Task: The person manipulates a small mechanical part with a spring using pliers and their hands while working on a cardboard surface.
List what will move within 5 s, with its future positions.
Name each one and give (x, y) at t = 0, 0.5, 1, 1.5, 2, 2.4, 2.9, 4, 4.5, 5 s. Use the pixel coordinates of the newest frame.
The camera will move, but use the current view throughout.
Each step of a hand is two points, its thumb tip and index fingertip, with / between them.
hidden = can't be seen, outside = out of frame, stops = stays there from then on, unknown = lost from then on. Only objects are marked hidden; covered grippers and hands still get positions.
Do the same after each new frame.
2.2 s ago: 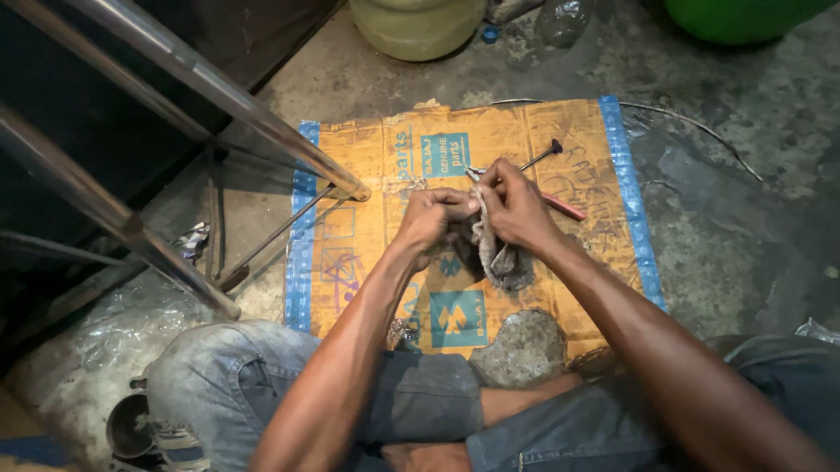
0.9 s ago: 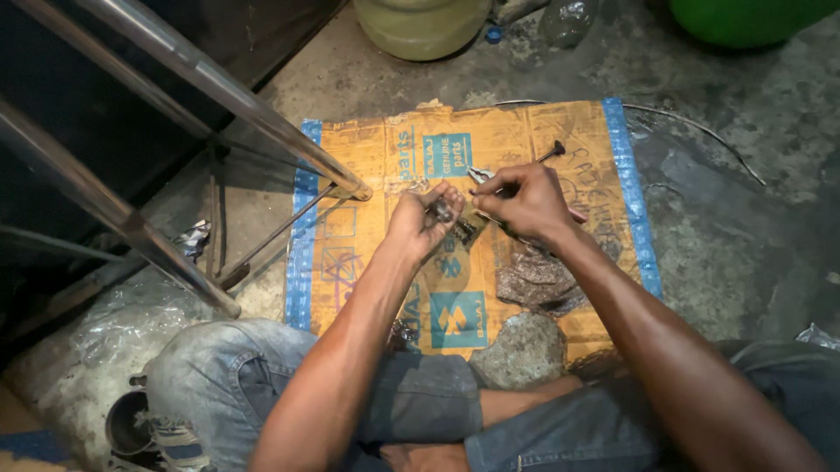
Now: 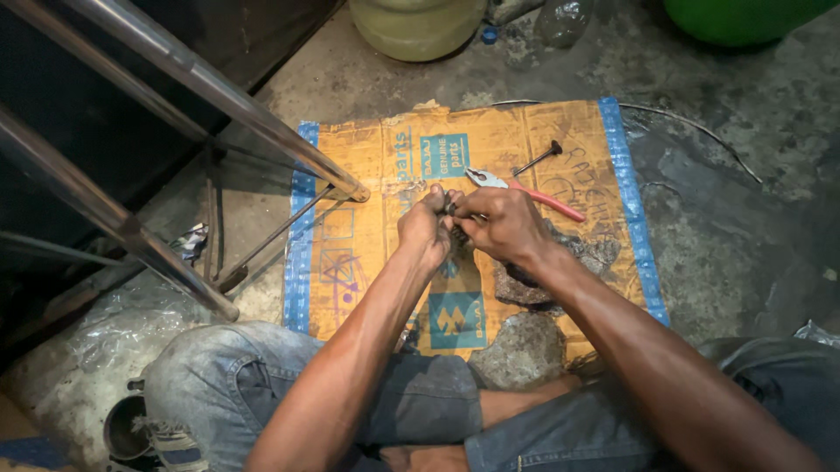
small cylindrical metal part: (448, 207) (449, 201) (443, 198) (446, 197) (445, 199) (439, 191) (387, 194) (400, 198) (417, 202) (418, 203)
metal coil spring: hidden hidden hidden hidden hidden hidden (456, 231) (459, 231) (438, 202) (434, 207)
left hand: (436, 188)/(449, 190) (445, 184)/(443, 184) (429, 180)/(432, 180) (452, 183)/(444, 184) (437, 180)/(436, 179) (431, 175)/(430, 170) (364, 168)/(374, 177) (383, 174)/(390, 181) (408, 183)/(407, 184) (412, 184)/(415, 183)
right hand: (465, 217)/(456, 211) (467, 208)/(465, 201) (454, 213)/(452, 189) (469, 203)/(468, 198) (459, 214)/(456, 190) (464, 198)/(466, 192) (473, 243)/(475, 225) (474, 240)/(480, 232) (453, 213)/(452, 199) (448, 219)/(450, 205)

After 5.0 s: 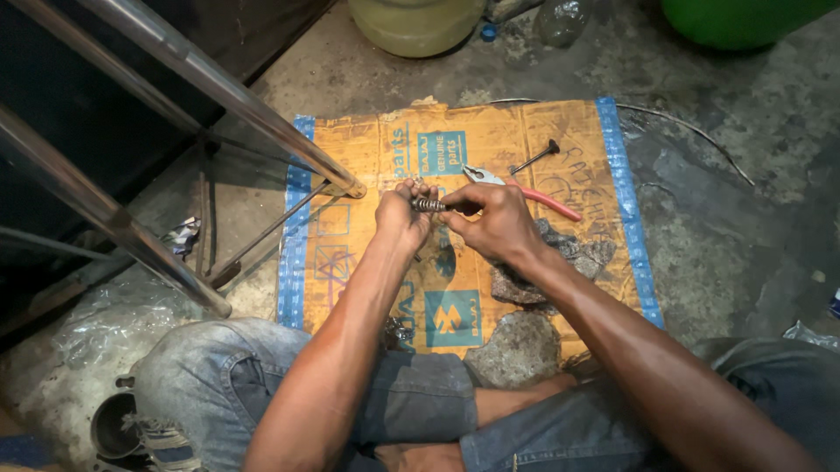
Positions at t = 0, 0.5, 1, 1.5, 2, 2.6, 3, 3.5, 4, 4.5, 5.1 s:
small cylindrical metal part: (413, 202) (422, 196) (386, 193) (387, 196) (390, 196) (394, 195) (395, 194) (397, 188) stops
metal coil spring: (429, 206) (432, 206) (396, 202) (398, 205) (400, 203) (408, 203) (409, 202) (413, 199) stops
small green-handled screwdriver: (477, 228) (477, 228) (477, 228) (498, 233) (442, 217) (453, 218) (446, 215) (443, 218) (452, 212) (450, 211) (456, 202)
left hand: (407, 183)/(410, 182) (417, 176)/(425, 176) (383, 168)/(383, 172) (380, 176)/(380, 177) (383, 176)/(381, 180) (380, 178)/(379, 181) (381, 175)/(381, 180) (392, 167)/(393, 173) (393, 168)/(395, 172) (399, 169)/(398, 174) (408, 170)/(401, 175)
right hand: (444, 218)/(447, 204) (442, 232)/(442, 216) (515, 248)/(531, 232) (513, 239)/(515, 221) (458, 224)/(452, 210) (442, 219)/(449, 217) (445, 217)/(449, 207) (441, 222)/(449, 218) (441, 222)/(449, 217) (444, 228)/(450, 220) (446, 213)/(451, 208)

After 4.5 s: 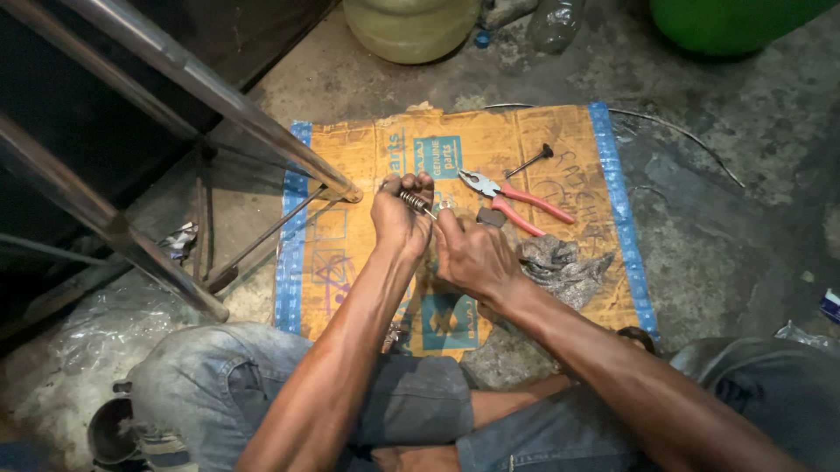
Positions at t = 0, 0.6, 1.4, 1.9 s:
left hand: (397, 174)/(396, 179) (406, 175)/(398, 180) (408, 174)/(394, 167) (415, 174)/(399, 169)

